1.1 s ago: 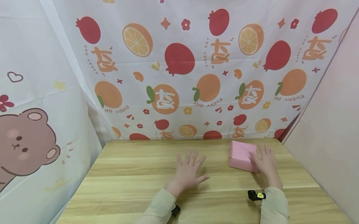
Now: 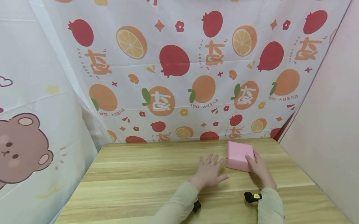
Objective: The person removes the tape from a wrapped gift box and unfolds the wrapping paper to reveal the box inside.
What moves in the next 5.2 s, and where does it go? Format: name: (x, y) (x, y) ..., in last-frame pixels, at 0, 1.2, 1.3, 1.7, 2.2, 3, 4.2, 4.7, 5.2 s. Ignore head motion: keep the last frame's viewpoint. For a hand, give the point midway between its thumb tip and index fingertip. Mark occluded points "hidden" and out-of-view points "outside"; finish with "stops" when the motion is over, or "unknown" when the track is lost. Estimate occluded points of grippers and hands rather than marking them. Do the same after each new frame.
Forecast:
gift box: (240, 156) (226, 156) (224, 156) (217, 156) (209, 158) (198, 161) (192, 164) (192, 164) (192, 159)
pink wrapping paper: (240, 156) (226, 156) (224, 156) (217, 156) (209, 158) (198, 161) (192, 164) (192, 164) (192, 159)
left hand: (219, 167) (213, 160) unknown
right hand: (242, 153) (226, 151) (224, 151) (217, 151) (208, 152) (195, 156) (195, 157) (193, 157) (194, 154)

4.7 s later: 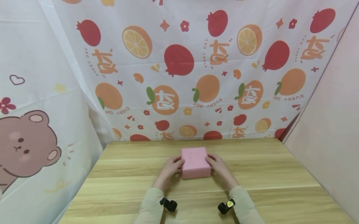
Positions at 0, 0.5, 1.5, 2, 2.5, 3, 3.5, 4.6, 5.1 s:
left hand: (174, 158) (174, 155) (171, 150) (170, 151) (171, 154) (173, 156) (173, 160) (170, 153) (175, 158)
right hand: (197, 156) (197, 152) (200, 149) (200, 155) (201, 156) (201, 159) (199, 164) (199, 152) (194, 157)

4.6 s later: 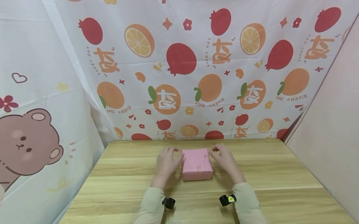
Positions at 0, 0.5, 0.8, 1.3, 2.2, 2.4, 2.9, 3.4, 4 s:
left hand: (171, 153) (176, 158) stops
right hand: (201, 152) (196, 156) (196, 157) (200, 156) (205, 156) (205, 156) (210, 156) stops

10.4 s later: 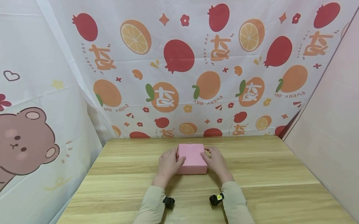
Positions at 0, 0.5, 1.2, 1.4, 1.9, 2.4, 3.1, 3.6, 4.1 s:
left hand: (172, 158) (172, 159) (172, 159) (172, 159) (172, 159) (172, 159) (171, 149) (174, 147) (174, 145)
right hand: (193, 151) (194, 152) (196, 152) (197, 152) (202, 153) (204, 150) (193, 146) (187, 146) (187, 145)

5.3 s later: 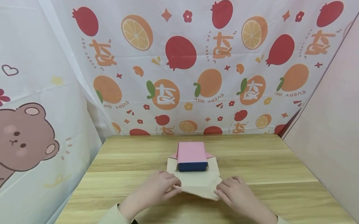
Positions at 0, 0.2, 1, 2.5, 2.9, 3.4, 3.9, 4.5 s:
left hand: (171, 190) (171, 205) (176, 203) (169, 176) (167, 157) (166, 137) (169, 143) (169, 147)
right hand: (207, 192) (205, 205) (191, 202) (200, 171) (200, 157) (199, 139) (196, 143) (195, 148)

